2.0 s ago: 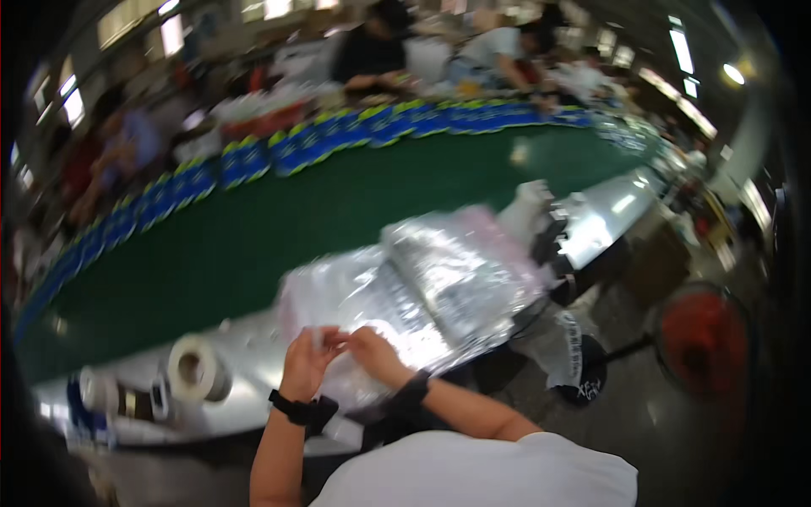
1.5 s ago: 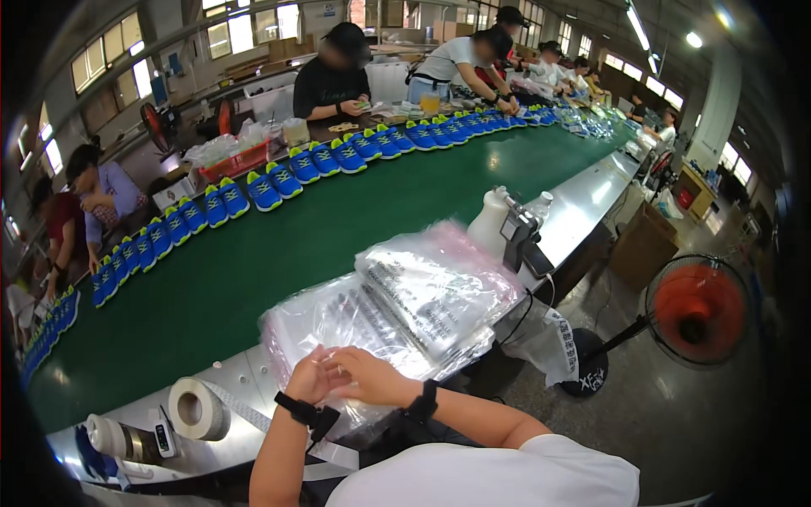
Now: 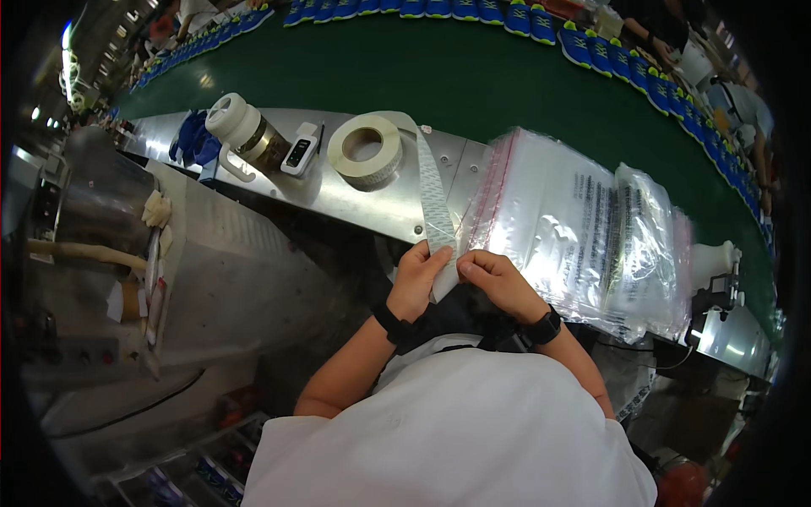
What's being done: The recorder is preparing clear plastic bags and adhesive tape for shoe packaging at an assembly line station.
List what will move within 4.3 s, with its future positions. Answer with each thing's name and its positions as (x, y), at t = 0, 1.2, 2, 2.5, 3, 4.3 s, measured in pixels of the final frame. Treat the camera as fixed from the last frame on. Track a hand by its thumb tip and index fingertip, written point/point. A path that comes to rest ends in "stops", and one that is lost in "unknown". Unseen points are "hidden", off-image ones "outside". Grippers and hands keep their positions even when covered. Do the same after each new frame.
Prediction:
clear plastic zip bag: (547, 226) (547, 226) (558, 214) (559, 214) (640, 250) (654, 257)
left hand: (447, 249)/(452, 246) (469, 259)/(478, 246) (517, 187)/(536, 199) (519, 205)/(521, 213) (386, 265)/(393, 260) (410, 226)/(417, 232)
right hand: (463, 270)/(458, 272) (510, 227)/(516, 224) (544, 230)/(542, 229) (511, 262)/(522, 243) (675, 308)/(667, 311) (435, 240)/(433, 241)

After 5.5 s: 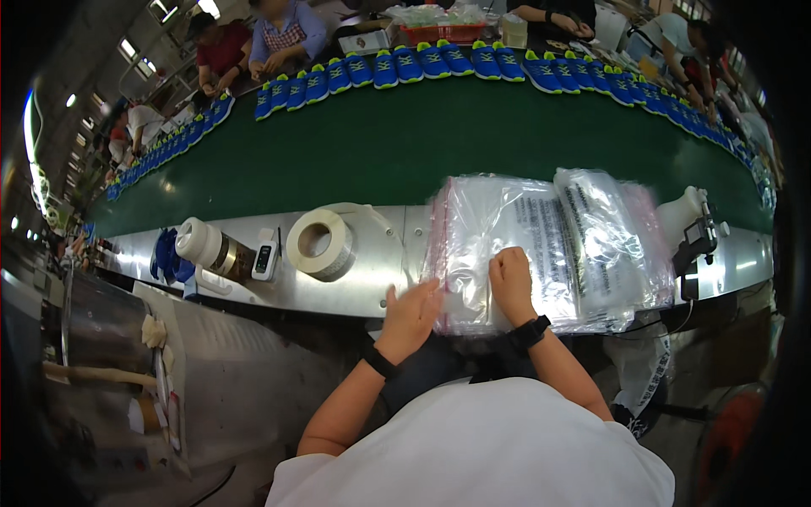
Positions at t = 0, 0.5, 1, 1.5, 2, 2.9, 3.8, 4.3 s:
clear plastic zip bag: (501, 251) (503, 258) (518, 261) (606, 242) (632, 245) stops
clear plastic zip bag: hidden hidden hidden (501, 252) (501, 252) (501, 252) (496, 256) (539, 254)
left hand: (437, 298)/(439, 282) (479, 247)/(488, 248) (411, 272)/(405, 250) (387, 326)/(385, 330) (388, 310)/(385, 303) (450, 313)/(449, 290) (497, 247)/(507, 251) (367, 289)/(358, 275)
right hand: (494, 261)/(498, 263) (523, 254)/(521, 256) (505, 266)/(499, 259) (655, 290)/(661, 293) (408, 302)/(407, 300) (455, 277)/(477, 268) (515, 261)/(516, 258) (585, 229)/(573, 232)

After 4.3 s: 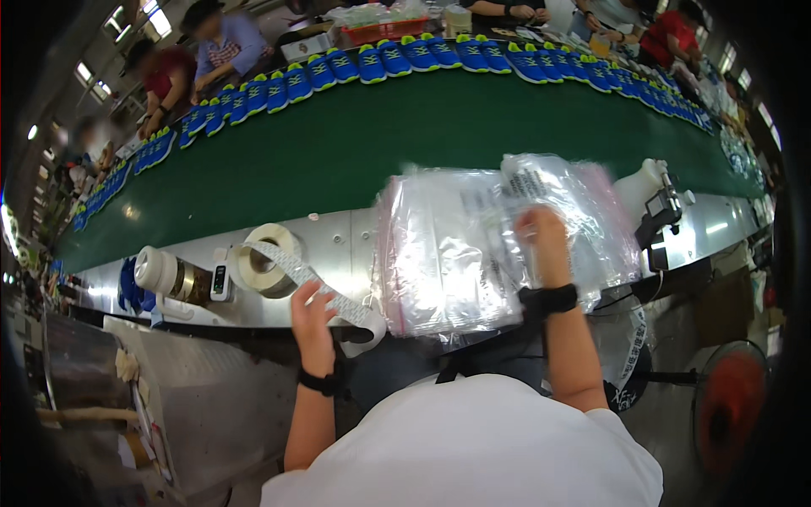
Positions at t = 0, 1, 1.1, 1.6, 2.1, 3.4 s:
roll of white adhesive labels with trailing strip: (270, 259) (257, 269) (263, 260) (272, 252) (248, 268) (252, 264)
clear plastic zip bag: (488, 243) (556, 228) stops
left hand: (320, 296)/(312, 283) (309, 272)/(321, 273) (290, 260)/(293, 257) (273, 241)/(268, 234) (265, 276)/(250, 252) (417, 331)/(386, 291)
right hand: (536, 213)/(524, 218) (378, 270)/(381, 279) (367, 257)/(368, 266) (361, 248)/(365, 252) (431, 318)/(437, 323) (411, 268)/(421, 258)

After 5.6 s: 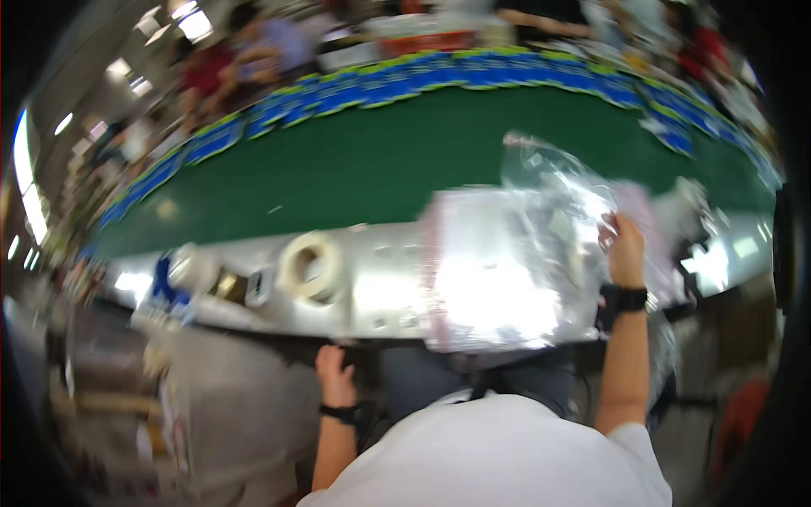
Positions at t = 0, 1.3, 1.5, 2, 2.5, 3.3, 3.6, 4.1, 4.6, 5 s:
roll of white adhesive labels with trailing strip: (313, 266) (300, 262) (301, 255) (307, 259) (318, 259) stops
clear plastic zip bag: (564, 215) (605, 247) stops
clear plastic zip bag: (484, 273) (484, 273) (484, 273) (484, 273) (484, 273) (484, 273) (484, 273) (495, 261) (496, 262) (521, 266)
left hand: (342, 357)/(335, 349) (324, 287)/(332, 286) (351, 311)/(357, 310) (392, 314)/(401, 315) (391, 310)/(390, 301) (416, 324)/(421, 330) (428, 315)/(425, 301) (467, 295)/(461, 278) (502, 247)/(507, 259) (355, 313)/(350, 300)
right hand: (619, 216)/(612, 217) (442, 328)/(440, 324) (453, 336)/(451, 332) (451, 366)/(451, 363) (432, 347)/(435, 346) (434, 334)/(440, 331) (460, 316)/(474, 309) (514, 272)/(517, 273) (510, 276)/(510, 266) (547, 250)/(542, 247)

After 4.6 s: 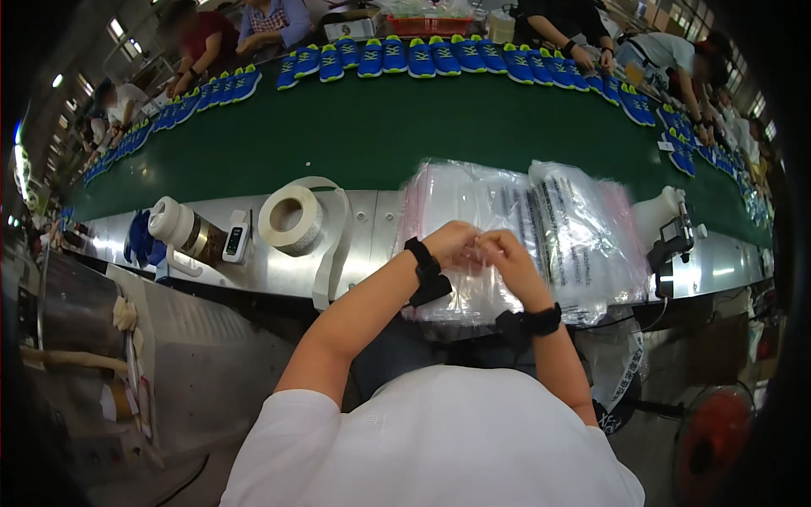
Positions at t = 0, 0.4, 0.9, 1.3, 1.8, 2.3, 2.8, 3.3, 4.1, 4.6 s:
clear plastic zip bag: (471, 241) (492, 248) (591, 235) stops
left hand: (478, 227)/(482, 240) (327, 281)/(322, 269) (329, 316)/(318, 311) (352, 300)/(380, 300) (388, 313)/(383, 298) (392, 299)/(397, 296) (383, 292)/(385, 282) (426, 300)/(425, 279) (451, 232)/(460, 239) (428, 272)/(428, 254)
right hand: (485, 255)/(485, 245) (523, 233)/(518, 231) (644, 294)/(642, 297) (398, 316)/(392, 313) (401, 311)/(401, 312) (409, 305)/(411, 305) (432, 301)/(443, 302) (448, 254)/(464, 248) (459, 250)/(461, 243) (518, 224)/(512, 224)

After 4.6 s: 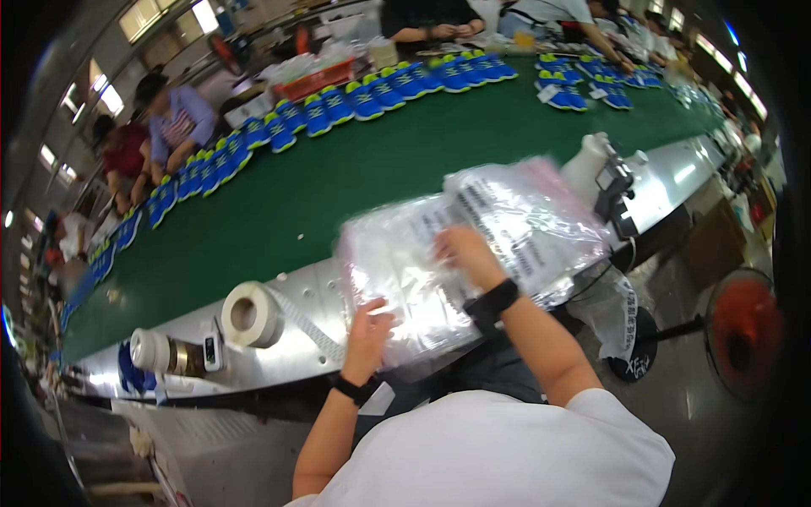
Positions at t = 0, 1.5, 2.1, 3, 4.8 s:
clear plastic zip bag: (424, 266) (518, 226) (518, 226) (518, 226) hidden
clear plastic zip bag: hidden (411, 278) (411, 278) (411, 278) (517, 220)
left hand: (384, 321)/(379, 305) (336, 365)/(342, 364) (391, 353)/(380, 339) (347, 342)/(343, 324) (292, 398)/(292, 396)
right hand: (451, 244)/(445, 246) (346, 365)/(351, 360) (390, 305)/(396, 296) (358, 315)/(370, 302) (561, 241)/(558, 239)

